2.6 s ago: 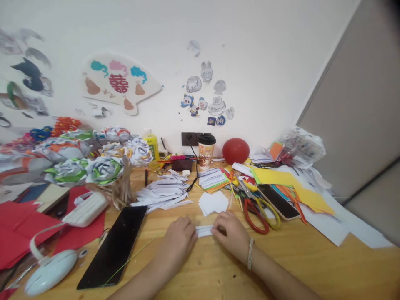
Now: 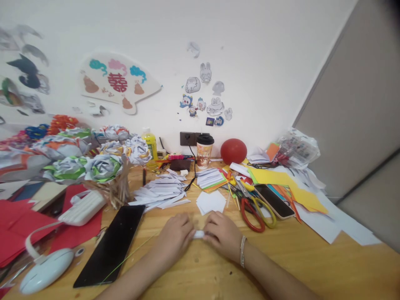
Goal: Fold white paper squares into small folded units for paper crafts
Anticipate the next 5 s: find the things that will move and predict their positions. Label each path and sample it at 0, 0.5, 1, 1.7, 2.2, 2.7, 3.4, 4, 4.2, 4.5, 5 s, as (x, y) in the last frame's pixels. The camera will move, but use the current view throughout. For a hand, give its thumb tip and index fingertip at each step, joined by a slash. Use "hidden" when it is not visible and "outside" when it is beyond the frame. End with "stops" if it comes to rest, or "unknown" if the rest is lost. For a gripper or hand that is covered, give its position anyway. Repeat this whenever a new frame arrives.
white folded paper piece: (199, 234) (200, 236) (202, 238) (202, 231) (202, 233) (202, 230) (199, 240) (201, 234) (200, 233) (202, 230) (202, 223)
left hand: (193, 230)/(192, 237) (195, 233)/(193, 243) (200, 234)/(197, 248) (202, 228)/(197, 246) (204, 227)/(205, 245) (205, 228)/(199, 245) (203, 231)/(194, 253) (199, 238)/(192, 250) (197, 237)/(188, 251) (198, 232)/(189, 241) (194, 223)/(193, 233)
right hand: (204, 235)/(205, 236) (203, 234)/(203, 236) (202, 232)/(200, 239) (203, 232)/(201, 221) (202, 228)/(204, 239) (202, 227)/(203, 243) (203, 233)/(202, 238) (204, 233)/(203, 230) (205, 233)/(206, 234) (210, 229)/(209, 231) (213, 222)/(210, 220)

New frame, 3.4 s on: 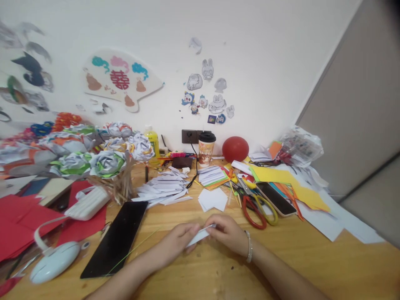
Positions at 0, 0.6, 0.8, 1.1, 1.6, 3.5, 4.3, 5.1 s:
white folded paper piece: (201, 235) (202, 229) (202, 229) (204, 226) (204, 219) hidden hidden hidden
white folded paper piece: (212, 199) (212, 199) (212, 199) (212, 199) (212, 199) hidden (203, 229) (201, 225)
left hand: (205, 227)/(196, 247) (201, 233)/(194, 245) (199, 233)/(190, 246) (200, 227)/(191, 236) (196, 219)/(195, 228) (177, 219)/(179, 213) (196, 232)/(193, 242) (212, 264)/(209, 238)
right hand: (205, 229)/(203, 234) (206, 228)/(205, 226) (207, 229)/(208, 230) (211, 225)/(211, 227) (215, 218)/(212, 216) unknown

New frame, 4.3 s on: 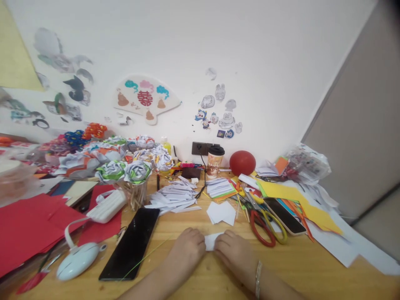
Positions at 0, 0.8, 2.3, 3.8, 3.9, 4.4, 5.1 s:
white folded paper piece: (212, 242) (210, 237) (211, 239) (215, 239) (215, 239) (213, 238) (207, 235)
left hand: (205, 244)/(202, 254) (221, 279)/(218, 251) (216, 285)/(219, 252) (210, 282)/(221, 253) (210, 282)/(221, 252) (208, 253)/(214, 243) (208, 237)/(212, 234)
right hand: (214, 248)/(214, 254) (218, 236)/(215, 238) (218, 234)/(217, 242) (230, 241)/(226, 241) (228, 241)/(225, 241) (228, 242)/(229, 246) (214, 239)/(214, 236)

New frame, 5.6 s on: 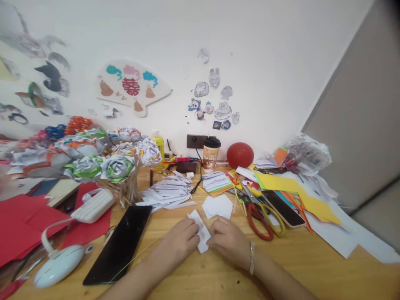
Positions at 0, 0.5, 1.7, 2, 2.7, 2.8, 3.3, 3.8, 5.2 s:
left hand: (199, 237)/(199, 246) (202, 248)/(201, 253) (205, 240)/(202, 245) (206, 238)/(203, 243) (203, 238)/(200, 239) (203, 238)/(200, 240) (202, 238)/(196, 236) (194, 228)/(198, 230) (204, 247)/(204, 251)
right hand: (208, 238)/(208, 246) (208, 247)/(210, 251) (206, 241)/(208, 242) (209, 238)/(210, 239) (207, 250)/(211, 238) (208, 248)/(211, 238) (210, 242)/(211, 230) (211, 238)/(209, 231) (211, 249)/(209, 248)

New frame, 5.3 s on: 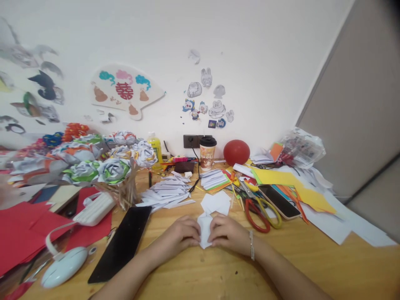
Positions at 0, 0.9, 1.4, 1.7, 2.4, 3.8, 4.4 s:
white folded paper piece: (205, 230) (205, 225) (203, 221) (203, 220) (203, 220) (201, 225) (201, 223)
left hand: (203, 243)/(203, 246) (201, 232)/(202, 239) (203, 231)/(201, 234) (201, 229)/(201, 234) (201, 229)/(200, 233) (188, 231)/(195, 227) (183, 224)/(183, 224)
right hand: (208, 245)/(207, 245) (210, 232)/(211, 236) (209, 229)/(209, 229) (211, 226)/(209, 229) (209, 233)/(209, 223) (209, 227)/(212, 231) (211, 226)/(212, 231)

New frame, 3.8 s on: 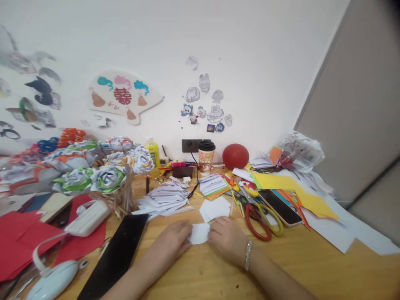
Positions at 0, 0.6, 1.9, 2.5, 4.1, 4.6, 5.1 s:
left hand: (187, 241)/(194, 236) (181, 233)/(181, 233) (132, 243)/(128, 214) (134, 241)/(127, 216) unknown

